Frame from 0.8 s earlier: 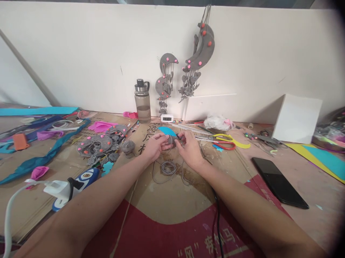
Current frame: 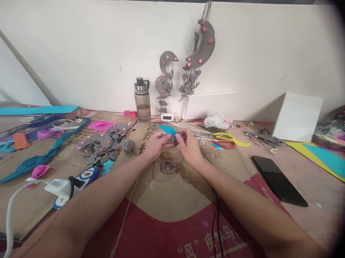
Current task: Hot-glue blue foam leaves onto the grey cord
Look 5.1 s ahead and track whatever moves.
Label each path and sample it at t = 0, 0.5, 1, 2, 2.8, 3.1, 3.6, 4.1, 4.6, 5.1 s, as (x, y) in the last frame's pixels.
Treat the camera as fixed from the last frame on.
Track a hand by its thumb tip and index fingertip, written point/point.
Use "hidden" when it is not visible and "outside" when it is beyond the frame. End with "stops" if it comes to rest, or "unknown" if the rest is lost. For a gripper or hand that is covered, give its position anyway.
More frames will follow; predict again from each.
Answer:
blue foam piece partly wrapped in grey cord: (170, 134) (171, 133) (173, 133) (160, 127) stops
blue hot glue gun: (196, 142) (196, 142) (196, 142) hidden (178, 131) (177, 133) (176, 133) (179, 132) (181, 132) (183, 131)
left hand: (171, 136)/(168, 137) (171, 134)/(169, 137) (171, 137)/(171, 137) (161, 129)/(158, 131) (160, 129)/(157, 131) (162, 130)/(158, 132) (162, 131)/(159, 131) (161, 129)/(157, 131) stops

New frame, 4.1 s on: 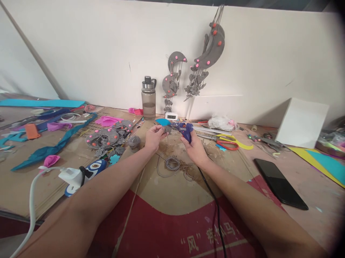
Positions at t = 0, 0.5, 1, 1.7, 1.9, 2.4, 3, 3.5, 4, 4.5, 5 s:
blue foam piece partly wrapped in grey cord: (164, 125) (164, 125) (164, 124) (163, 124) (163, 124) (164, 124) (164, 125) (167, 125) (173, 128) stops
blue hot glue gun: (186, 130) (187, 130) (189, 130) (189, 129) (189, 129) (189, 128) (190, 127) (190, 133) (193, 136) stops
left hand: (166, 127)/(163, 129) (166, 127)/(162, 128) (165, 126)/(161, 128) (164, 126)/(160, 128) (164, 127)/(160, 128) (165, 127)/(161, 128) (166, 127)/(161, 128) (168, 127)/(163, 128) (172, 131)/(171, 131) (175, 131)/(172, 132) (176, 131)/(172, 132)
right hand: (183, 138)/(185, 127) (184, 138)/(186, 126) (186, 136)/(188, 126) (185, 135)/(186, 128) (185, 136)/(186, 129) (185, 137)/(187, 128) (187, 134)/(188, 129) (188, 137)/(192, 138) (173, 137)/(177, 134) (184, 131)/(184, 133) (185, 131)/(184, 133)

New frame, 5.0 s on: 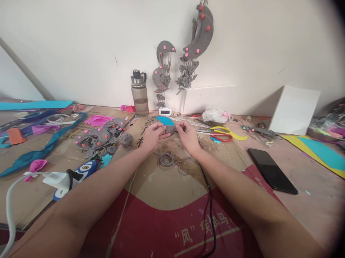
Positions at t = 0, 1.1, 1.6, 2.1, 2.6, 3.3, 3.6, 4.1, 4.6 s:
blue foam piece partly wrapped in grey cord: (167, 125) (169, 127) (170, 126) (168, 126) (170, 126) (165, 125) (156, 122) stops
left hand: (168, 127)/(164, 128) (167, 128)/(165, 128) (168, 128)/(167, 128) (168, 129)/(167, 128) (171, 129)/(170, 130) (169, 127)/(166, 128) (162, 124)/(159, 125) (157, 122)/(154, 123) (158, 123)/(157, 124)
right hand: (177, 126)/(176, 128) (175, 126)/(176, 129) (176, 126)/(177, 130) (175, 127)/(176, 130) (176, 126)/(176, 130) (175, 129)/(174, 128) (170, 135)/(167, 140) (176, 131)/(175, 136) (185, 137)/(188, 136)

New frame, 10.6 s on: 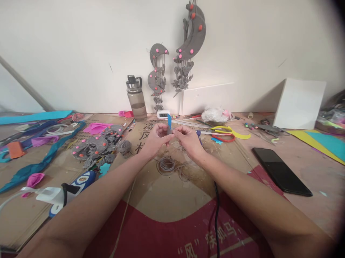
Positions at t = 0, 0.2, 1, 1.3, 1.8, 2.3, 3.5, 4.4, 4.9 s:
blue foam piece partly wrapped in grey cord: (169, 125) (170, 124) (174, 129) (174, 128) (173, 128) (172, 128) (144, 117) (167, 122) (159, 126)
blue hot glue gun: (198, 134) (198, 134) (198, 134) (198, 134) (198, 134) (198, 134) (198, 134) (198, 134) (191, 136)
loose grey cord: (167, 165) (167, 165) (166, 165) (166, 165) (168, 165) (172, 162) hidden (179, 178) (178, 171)
left hand: (175, 135)/(167, 128) (175, 134)/(167, 129) (172, 131)/(170, 132) (171, 131)/(169, 133) (166, 130)/(166, 132) (165, 128)/(163, 132) (140, 120)/(139, 123) (161, 124)/(159, 126) (155, 128)/(153, 130)

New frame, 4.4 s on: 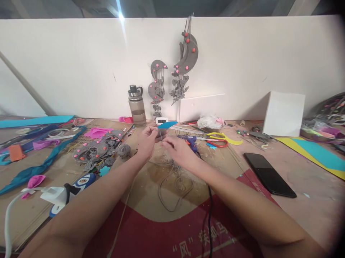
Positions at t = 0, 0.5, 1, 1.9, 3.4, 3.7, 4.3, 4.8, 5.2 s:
blue foam piece partly wrapped in grey cord: (165, 128) (158, 131) (158, 124) (153, 126) (155, 125) (154, 125) (153, 124) (153, 124) (160, 125)
blue hot glue gun: (191, 142) (187, 141) (181, 137) (168, 129) (166, 132) (167, 131) (171, 132) (175, 133) (177, 134)
loose grey cord: (175, 181) (175, 173) stops
left hand: (159, 129)/(158, 131) (153, 133)/(152, 135) (155, 127)/(153, 130) (150, 128)/(149, 131) (153, 127)/(151, 130) (152, 127)/(150, 130) (150, 126)/(149, 129) (149, 127)/(148, 129) (156, 127)/(156, 128)
right hand: (164, 142)/(164, 148) (188, 139)/(192, 142) unknown

